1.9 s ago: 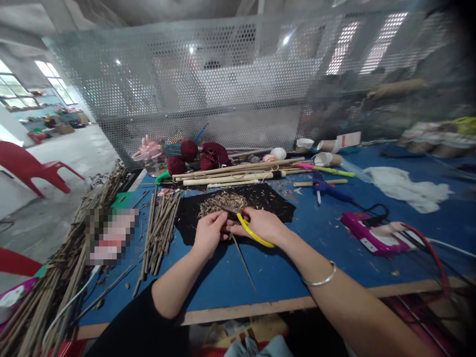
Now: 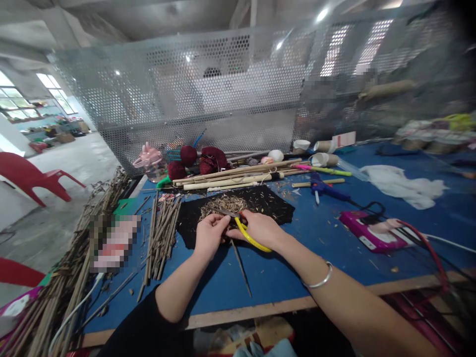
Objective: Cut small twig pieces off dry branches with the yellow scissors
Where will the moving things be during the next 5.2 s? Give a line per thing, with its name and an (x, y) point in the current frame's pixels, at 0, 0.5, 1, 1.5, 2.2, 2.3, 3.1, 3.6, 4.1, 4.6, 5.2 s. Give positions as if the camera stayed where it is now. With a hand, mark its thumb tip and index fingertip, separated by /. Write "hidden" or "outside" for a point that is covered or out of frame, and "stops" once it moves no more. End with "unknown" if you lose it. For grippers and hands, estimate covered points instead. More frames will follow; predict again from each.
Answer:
yellow-handled scissors: (241, 225) (243, 220) (241, 222) (241, 222) (243, 208) (243, 208) (248, 203) (245, 206) (240, 219) stops
thin dry twig: (238, 257) (238, 251) (238, 251) (237, 254) (235, 255) (235, 254) (231, 246) (232, 250) (234, 245) stops
left hand: (230, 216)/(228, 221) (234, 218)/(234, 217) (232, 219)/(234, 219) (232, 220)/(232, 221) (228, 217)/(229, 214) (228, 217)/(229, 214) (225, 213)/(225, 211) (225, 214)/(227, 212) (226, 215)/(228, 215) (227, 215)/(230, 215) (230, 215)/(233, 221)
right hand: (230, 233)/(242, 221) (231, 228)/(244, 221) (229, 230)/(242, 222) (229, 228)/(243, 226) (232, 214)/(244, 214) (232, 214)/(244, 214) (239, 210)/(249, 213) (236, 213)/(245, 214) (230, 229)/(236, 215) (230, 229)/(240, 220) (233, 229)/(241, 217)

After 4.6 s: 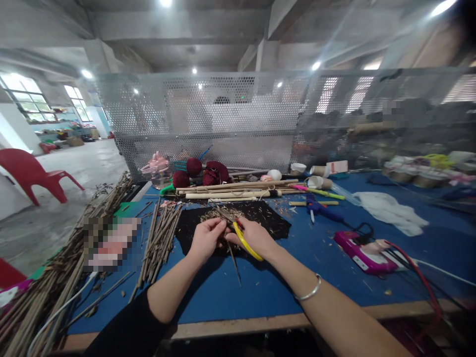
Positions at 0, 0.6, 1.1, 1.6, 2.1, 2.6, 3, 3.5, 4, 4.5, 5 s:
left hand: (227, 222)/(230, 224) (230, 222)/(232, 230) (231, 222)/(233, 232) (227, 220)/(229, 227) (231, 223)/(228, 227) (232, 224)/(230, 232) (231, 224)/(229, 232) (232, 225)/(228, 233) (230, 222)/(233, 231) stops
right hand: (228, 238)/(238, 231) (231, 239)/(240, 229) (227, 241)/(239, 232) (231, 237)/(243, 234) (231, 244)/(241, 230) (229, 244)/(239, 234) (229, 245)/(242, 238) (231, 242)/(244, 240) (232, 248)/(242, 233) (230, 249)/(242, 233) (230, 243)/(240, 233)

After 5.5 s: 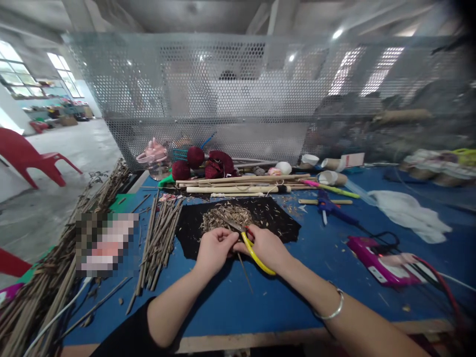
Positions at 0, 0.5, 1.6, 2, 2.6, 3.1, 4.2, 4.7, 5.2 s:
thin dry twig: (242, 263) (239, 257) (240, 260) (238, 261) (238, 252) (242, 256) stops
left hand: (239, 233)/(236, 240) (235, 229)/(238, 235) (236, 230)/(238, 239) (234, 228)/(236, 235) (238, 231)/(237, 230) (242, 235)/(243, 245) (239, 232)/(238, 239) (240, 233)/(235, 238) (240, 234)/(234, 239)
right hand: (235, 247)/(249, 240) (238, 245)/(247, 230) (234, 247)/(247, 240) (235, 247)/(249, 239) (238, 242)/(247, 232) (235, 250)/(246, 232) (237, 245)/(249, 233) (235, 249)/(247, 232) (234, 250)/(244, 236)

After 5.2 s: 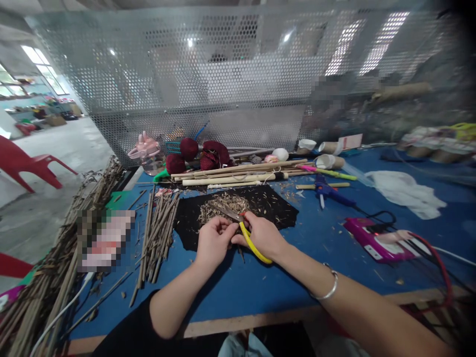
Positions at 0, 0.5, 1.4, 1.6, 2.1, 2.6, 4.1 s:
thin dry twig: (239, 246) (240, 244) (236, 238) (237, 239) (238, 243) (234, 243) (231, 239)
left hand: (238, 224)/(233, 228) (238, 223)/(240, 228) (236, 222)/(239, 233) (236, 222)/(239, 232) (234, 221)/(238, 229) (232, 220)/(231, 222) (229, 218)/(229, 220)

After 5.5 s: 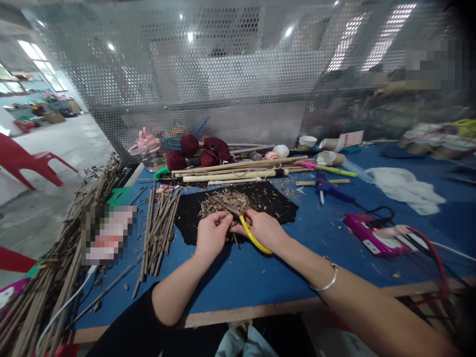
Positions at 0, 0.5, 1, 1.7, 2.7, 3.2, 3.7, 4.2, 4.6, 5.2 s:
yellow-handled scissors: (244, 221) (245, 220) (245, 220) (244, 221) (245, 220) (241, 207) (240, 215) stops
thin dry twig: (234, 235) (230, 227) (232, 227) (232, 227) (231, 224) (229, 208) (230, 216) stops
left hand: (234, 215)/(235, 216) (231, 212)/(235, 219) (235, 216)/(237, 218) (235, 216)/(238, 219) (233, 216)/(238, 221) (229, 203)/(235, 206) (231, 211)/(236, 214) stops
right hand: (234, 228)/(247, 224) (234, 233)/(245, 216) (234, 229)/(245, 215) (233, 231)/(245, 218) (235, 234)/(245, 214) (230, 221)/(241, 201) (229, 225)/(242, 209) stops

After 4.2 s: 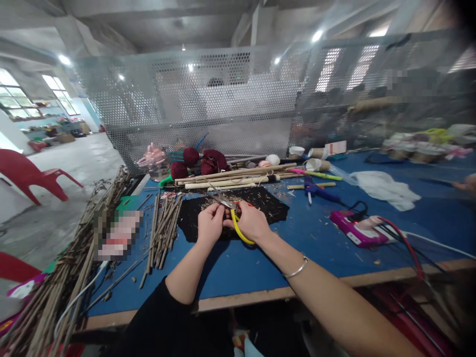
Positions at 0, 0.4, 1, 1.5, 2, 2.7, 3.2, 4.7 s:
left hand: (224, 206)/(229, 212) (223, 206)/(229, 209) (225, 206)/(231, 210) (220, 207)/(226, 211) (220, 207)/(225, 212) (216, 203)/(219, 200) (225, 208)/(225, 206) (227, 211)/(229, 213)

